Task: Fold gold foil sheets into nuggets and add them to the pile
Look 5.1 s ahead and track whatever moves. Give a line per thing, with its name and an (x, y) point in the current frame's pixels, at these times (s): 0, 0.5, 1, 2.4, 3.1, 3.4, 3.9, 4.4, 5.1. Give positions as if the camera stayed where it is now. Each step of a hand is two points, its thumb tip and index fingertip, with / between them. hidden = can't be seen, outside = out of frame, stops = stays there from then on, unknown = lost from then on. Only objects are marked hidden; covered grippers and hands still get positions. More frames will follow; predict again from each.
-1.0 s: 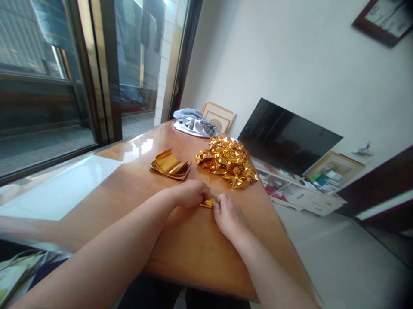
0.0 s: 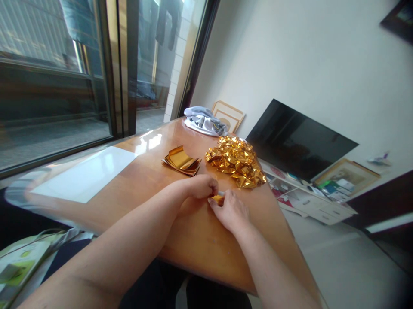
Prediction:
left hand: (210, 195)/(215, 198) (211, 200)/(214, 198) (209, 198)/(213, 199) (212, 192)/(211, 192) (219, 194)/(215, 193) (221, 194)/(216, 194) (223, 194)/(217, 194) (220, 201)/(216, 204) (215, 198)/(218, 194)
right hand: (211, 199)/(224, 200) (218, 201)/(227, 200) (234, 205)/(243, 209) (237, 193)/(235, 191) (234, 198)/(236, 201) (237, 195)/(237, 197) (236, 194)/(234, 192) (233, 196)/(232, 193) (236, 194)/(236, 187)

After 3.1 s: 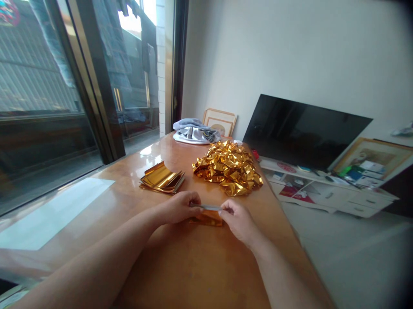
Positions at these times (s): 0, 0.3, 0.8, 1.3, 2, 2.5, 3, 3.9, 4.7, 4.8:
partly folded gold foil sheet: (208, 215) (207, 212) (209, 213) (208, 220) (207, 218) (205, 205) stops
left hand: (202, 211)/(199, 209) (203, 211)/(199, 211) (206, 211)/(201, 210) (203, 219)/(201, 223) (199, 216)/(203, 210) (201, 206)/(199, 196) (202, 212)/(203, 202) (193, 220)/(197, 219) stops
right hand: (221, 212)/(223, 215) (222, 209)/(223, 211) (222, 207)/(221, 205) (219, 210)/(219, 207) (221, 208)/(223, 199) (217, 218)/(212, 206) (206, 224)/(201, 223) (208, 225)/(204, 225) (208, 218)/(211, 222) (207, 217)/(211, 222)

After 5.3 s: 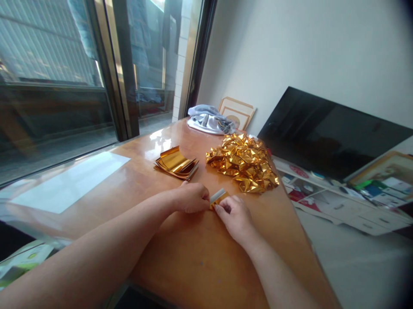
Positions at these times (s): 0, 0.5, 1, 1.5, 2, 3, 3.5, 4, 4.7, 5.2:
left hand: (208, 204)/(205, 210) (212, 205)/(204, 208) (213, 204)/(204, 207) (213, 204)/(205, 207) (210, 204)/(212, 205) stops
right hand: (218, 207)/(222, 212) (218, 206)/(222, 212) (217, 205)/(221, 211) (218, 206)/(222, 210) (219, 206)/(223, 210) (224, 210)/(222, 206) (217, 208)/(222, 202) (213, 207)/(221, 200) (211, 208)/(221, 195) (223, 207)/(224, 192)

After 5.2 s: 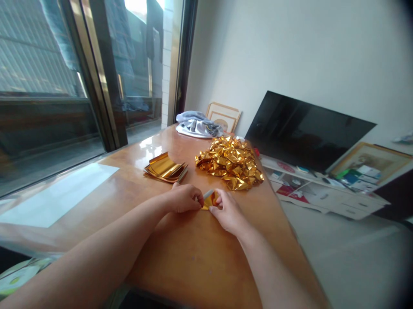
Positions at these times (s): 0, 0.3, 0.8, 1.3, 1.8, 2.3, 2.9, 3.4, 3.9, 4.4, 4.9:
partly folded gold foil sheet: (208, 200) (209, 201) (209, 200) (211, 203) (212, 206) (215, 205) (217, 206) (215, 207) stops
left hand: (200, 206)/(202, 207) (199, 206)/(201, 205) (198, 204)/(197, 198) (198, 205)/(198, 203) (201, 197)/(205, 194) (205, 215)/(210, 210) (211, 214)/(213, 213) (213, 215)/(212, 213) (211, 214)/(211, 215) (212, 209)/(209, 213) (211, 207)/(207, 210)
right hand: (213, 207)/(213, 193) (216, 208)/(215, 190) (221, 201)/(220, 190) (222, 204)/(220, 185) (220, 207)/(219, 194) (219, 206)/(221, 198) (226, 208)/(225, 208) (222, 222)/(219, 215) (221, 222)/(219, 216) (220, 214)/(220, 216) (222, 213)/(223, 217)

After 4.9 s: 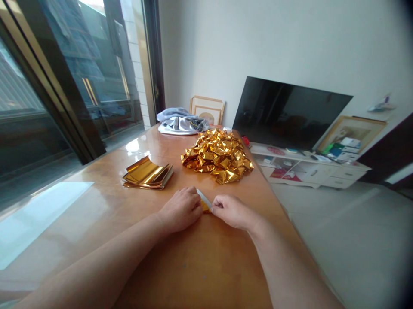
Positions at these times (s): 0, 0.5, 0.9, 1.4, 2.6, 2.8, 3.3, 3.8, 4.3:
partly folded gold foil sheet: (204, 203) (205, 203) (205, 203) (206, 204) (208, 208) (211, 209) (207, 210) (205, 210) (204, 207)
left hand: (201, 207)/(198, 211) (202, 206)/(198, 210) (202, 206)/(198, 209) (202, 207)/(198, 207) (204, 207)/(208, 208) (204, 208)/(208, 207) (205, 208)/(209, 207) (199, 209)/(207, 212) (199, 211)/(209, 214)
right hand: (214, 210)/(216, 215) (215, 212)/(215, 216) (213, 214)/(215, 216) (215, 211)/(215, 211) (218, 220)/(211, 219) (221, 222)/(213, 221) (214, 209)/(213, 213) (212, 215)/(211, 212) (210, 214)/(212, 213)

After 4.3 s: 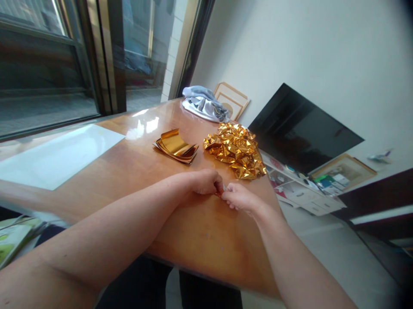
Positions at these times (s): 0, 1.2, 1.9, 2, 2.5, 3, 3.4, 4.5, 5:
left hand: (215, 194)/(222, 199) (212, 193)/(219, 199) (214, 195)/(221, 199) (213, 195)/(220, 198) (211, 192)/(218, 195) (216, 191)/(219, 188) stops
right hand: (224, 200)/(227, 199) (218, 196)/(220, 197) (220, 199)/(225, 199) (222, 199)/(228, 201) (232, 203)/(235, 202) (233, 189)/(234, 191) (224, 194)/(227, 195) (227, 196)/(227, 201) (224, 191)/(225, 195)

